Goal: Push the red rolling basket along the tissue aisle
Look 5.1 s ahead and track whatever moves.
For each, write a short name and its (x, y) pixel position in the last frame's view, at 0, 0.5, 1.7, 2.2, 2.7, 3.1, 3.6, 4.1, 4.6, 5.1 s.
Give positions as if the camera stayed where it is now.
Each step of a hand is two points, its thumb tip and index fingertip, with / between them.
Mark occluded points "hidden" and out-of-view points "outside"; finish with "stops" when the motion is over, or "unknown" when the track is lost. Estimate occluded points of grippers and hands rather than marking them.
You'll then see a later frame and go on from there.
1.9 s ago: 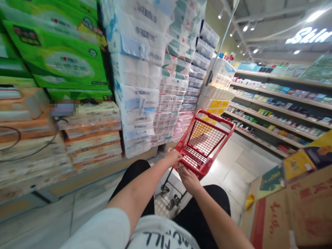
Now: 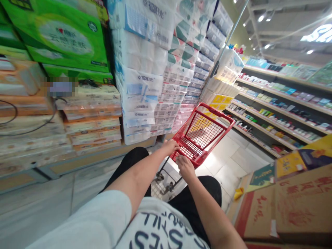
red shopping cart: (199, 137) (200, 136) (199, 136) (197, 136) (199, 137) (195, 138) (193, 134) (195, 136) stops
crumpled beige cleaning cloth: (179, 158) (179, 157) (187, 169) (191, 169) (198, 163) (190, 165) (174, 161) (186, 164) (182, 167) (192, 155)
left hand: (179, 148)/(178, 150) (181, 147)/(180, 150) (182, 146)/(180, 148) (185, 146)/(183, 148) (196, 158)/(193, 162) (185, 151)/(182, 156) (183, 146)/(180, 149) (190, 151)/(185, 152) (189, 154)/(183, 155) (181, 149)/(175, 150)
right hand: (178, 165)/(176, 162) (177, 163)/(175, 162) (187, 170)/(185, 169) (193, 168)/(190, 166) (200, 165)/(202, 161) (195, 164)/(195, 160) (174, 165)/(174, 159) (186, 167)/(185, 161) (183, 165)/(181, 159) (197, 155)/(195, 149)

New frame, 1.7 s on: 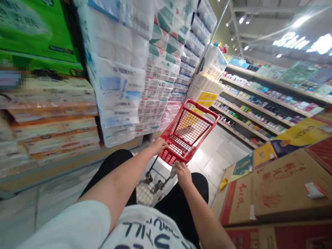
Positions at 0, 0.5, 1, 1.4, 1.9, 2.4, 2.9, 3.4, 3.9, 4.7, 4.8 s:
red shopping cart: (186, 135) (184, 135) (185, 136) (182, 137) (179, 133) (181, 135) (183, 137) (181, 137) stops
crumpled beige cleaning cloth: (174, 169) (179, 169) (185, 163) (178, 166) (160, 163) (173, 164) (169, 169) (179, 154) (184, 150) (201, 148) (196, 149)
left hand: (168, 146)/(167, 149) (172, 146)/(170, 148) (183, 157)/(180, 162) (172, 151)/(169, 157) (169, 147)/(166, 150) (177, 151)/(172, 152) (176, 155)/(170, 155) (167, 150)/(161, 151) (165, 148)/(159, 151) stops
right hand: (175, 170)/(173, 170) (181, 168)/(178, 166) (188, 164)/(190, 160) (183, 164)/(182, 160) (161, 167)/(160, 161) (174, 167)/(173, 162) (170, 166)/(168, 161) (184, 154)/(182, 148) (182, 149)/(186, 144) (205, 148)/(205, 145) (200, 149)/(199, 146)

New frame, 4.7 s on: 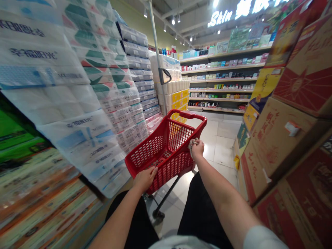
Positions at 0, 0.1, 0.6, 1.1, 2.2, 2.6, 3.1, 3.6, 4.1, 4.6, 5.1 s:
crumpled beige cleaning cloth: (192, 147) (189, 150) (178, 161) (164, 173) (193, 157) (182, 161) (161, 178) (179, 170) (182, 174) (156, 194) (169, 172)
left hand: (156, 169)/(155, 174) (156, 169)/(155, 173) (157, 168)/(156, 171) (157, 168)/(156, 171) (158, 168)/(158, 171) (161, 167)/(160, 170) (160, 168)/(159, 171) (159, 170)/(158, 174) (163, 172)/(161, 175) (163, 168)/(161, 171) (161, 169)/(159, 173)
right hand: (195, 144)/(194, 142) (191, 148)/(190, 145) (178, 161)/(175, 157) (164, 175)/(161, 171) (196, 152)/(197, 149) (181, 162)/(180, 159) (162, 184)/(160, 178) (182, 168)/(181, 165) (183, 168)/(183, 165) (156, 187)/(156, 183) (172, 160)/(173, 162)

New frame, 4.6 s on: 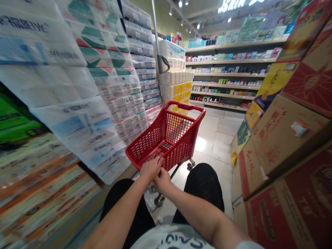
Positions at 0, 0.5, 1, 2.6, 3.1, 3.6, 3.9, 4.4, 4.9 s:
crumpled beige cleaning cloth: (154, 184) (167, 164) (192, 155) (192, 141) (170, 158) (160, 171) (180, 156) (180, 156) (163, 168)
right hand: (154, 177)/(154, 174) (171, 153)/(173, 155) (193, 149)/(193, 149) (194, 137)/(196, 135) (170, 160)/(167, 160) (159, 173)/(155, 171) (184, 154)/(183, 149) (181, 153)/(179, 150) (164, 170)/(161, 170)

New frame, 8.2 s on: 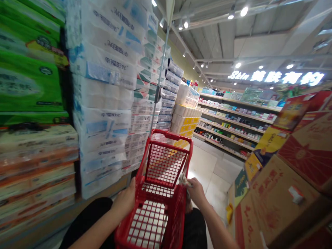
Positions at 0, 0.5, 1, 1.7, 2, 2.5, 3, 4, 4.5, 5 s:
red shopping cart: hidden (163, 178) (164, 169) (162, 168) stops
crumpled beige cleaning cloth: (184, 183) (186, 149) (185, 147) (179, 147) (178, 146) (180, 144) (179, 144) (177, 145) (174, 145) (165, 141)
right hand: (187, 184)/(183, 182) (187, 151)/(186, 150) (184, 152)/(182, 147) (177, 150)/(177, 145) (176, 150)/(177, 145) (178, 148)/(180, 144) (175, 150)/(174, 143) (173, 151)/(171, 143) (171, 152)/(170, 143) (165, 144)/(163, 141)

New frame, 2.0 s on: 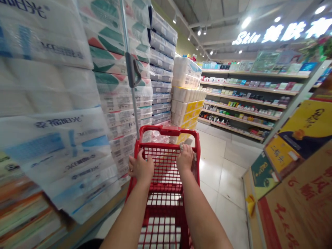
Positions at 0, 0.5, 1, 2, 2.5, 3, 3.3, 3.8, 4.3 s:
red shopping cart: (164, 187) (164, 186) (163, 189) (163, 189) (163, 191) (163, 188) (164, 182) (164, 171) (164, 193)
crumpled beige cleaning cloth: (185, 147) (187, 144) (185, 145) (182, 146) (179, 147) (166, 144) (146, 140) (164, 144) (165, 147)
left hand: (148, 154)/(142, 150) (153, 160)/(150, 153) (153, 161)/(151, 157) (154, 162)/(152, 159) (154, 163)/(153, 159) (153, 162)/(153, 160) (148, 163)/(150, 158) (151, 164)/(151, 161) (156, 164)/(154, 162)
right hand: (182, 153)/(182, 145) (185, 150)/(186, 143) (181, 153)/(178, 143) (178, 156)/(174, 144) (176, 157)/(173, 145) (165, 148)/(162, 144) (150, 152)/(143, 143) (168, 153)/(160, 144) (172, 156)/(164, 146)

